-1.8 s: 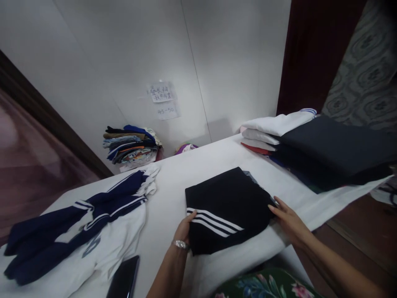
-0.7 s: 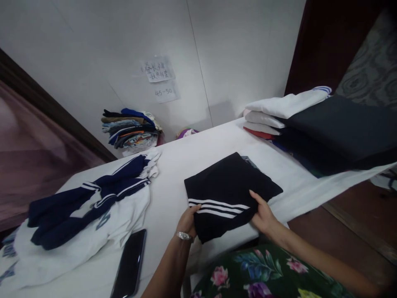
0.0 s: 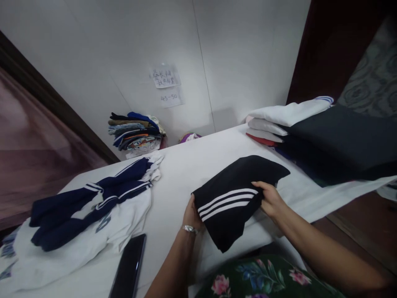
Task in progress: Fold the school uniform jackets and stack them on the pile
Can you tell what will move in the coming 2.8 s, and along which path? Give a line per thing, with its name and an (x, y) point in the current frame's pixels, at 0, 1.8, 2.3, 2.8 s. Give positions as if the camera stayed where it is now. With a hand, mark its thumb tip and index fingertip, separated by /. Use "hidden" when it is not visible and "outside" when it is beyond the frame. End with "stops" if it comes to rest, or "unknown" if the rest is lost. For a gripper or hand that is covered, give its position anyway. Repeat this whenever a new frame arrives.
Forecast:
folded black jacket with white stripes: (234, 196) (283, 113) (285, 111) (286, 109)
right hand: (250, 185)/(250, 181) (297, 106)/(301, 102) unknown

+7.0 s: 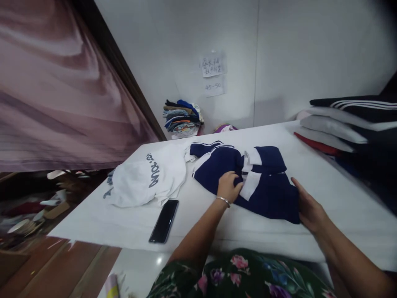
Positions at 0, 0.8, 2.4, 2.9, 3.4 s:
navy zip jacket with white trim: (248, 180) (252, 180) (281, 187) (290, 184) (276, 180)
left hand: (242, 185)/(240, 179) (209, 170)/(199, 169) (304, 255)/(312, 235) (246, 198)/(248, 180) (231, 153)/(234, 156)
right hand: (295, 190)/(290, 178) (299, 189)/(304, 178) unknown

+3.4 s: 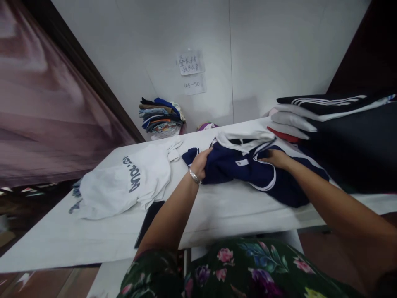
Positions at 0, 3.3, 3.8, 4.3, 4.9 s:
navy zip jacket with white trim: (254, 168) (237, 166) (240, 163) (228, 174) (226, 177)
right hand: (260, 157)/(262, 152) (294, 160)/(306, 154) (289, 165)/(290, 153) (289, 165)/(292, 164) (250, 148)/(249, 141)

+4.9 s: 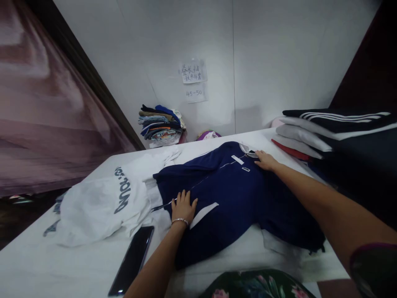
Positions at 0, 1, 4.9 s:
navy zip jacket with white trim: (226, 197) (224, 196) (239, 186)
left hand: (196, 200)/(189, 192) (194, 201)/(189, 193) (181, 210)/(171, 204)
right hand: (254, 164)/(253, 155) (243, 150)/(241, 149) (326, 226)/(316, 207)

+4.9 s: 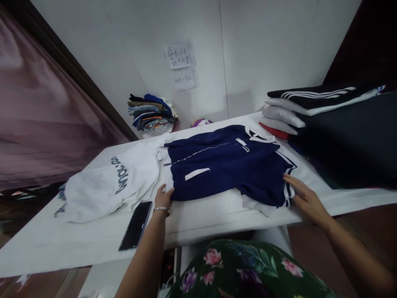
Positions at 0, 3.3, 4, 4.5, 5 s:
navy zip jacket with white trim: (223, 164) (209, 166) (209, 156) (209, 156) (218, 169)
left hand: (174, 188)/(165, 185) (174, 215)/(186, 211) (169, 169)/(169, 171) (165, 181)/(158, 179) (155, 192)/(152, 189)

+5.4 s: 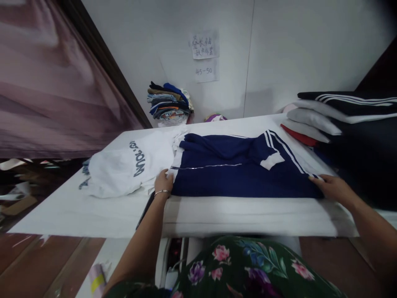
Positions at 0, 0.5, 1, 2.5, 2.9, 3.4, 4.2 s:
navy zip jacket with white trim: (239, 167) (234, 167) (234, 166) (229, 163) stops
left hand: (172, 174)/(167, 170) (175, 172)/(172, 167) (197, 179)/(194, 173) (177, 105)/(175, 103) (172, 153)/(174, 151) (172, 177)/(176, 177) (192, 174)/(194, 169)
right hand: (309, 177)/(313, 183) (310, 181)/(318, 179) (313, 184)/(315, 176) (285, 182)/(283, 177) (293, 182)/(290, 175) (299, 183)/(295, 180) (307, 182)/(301, 177)

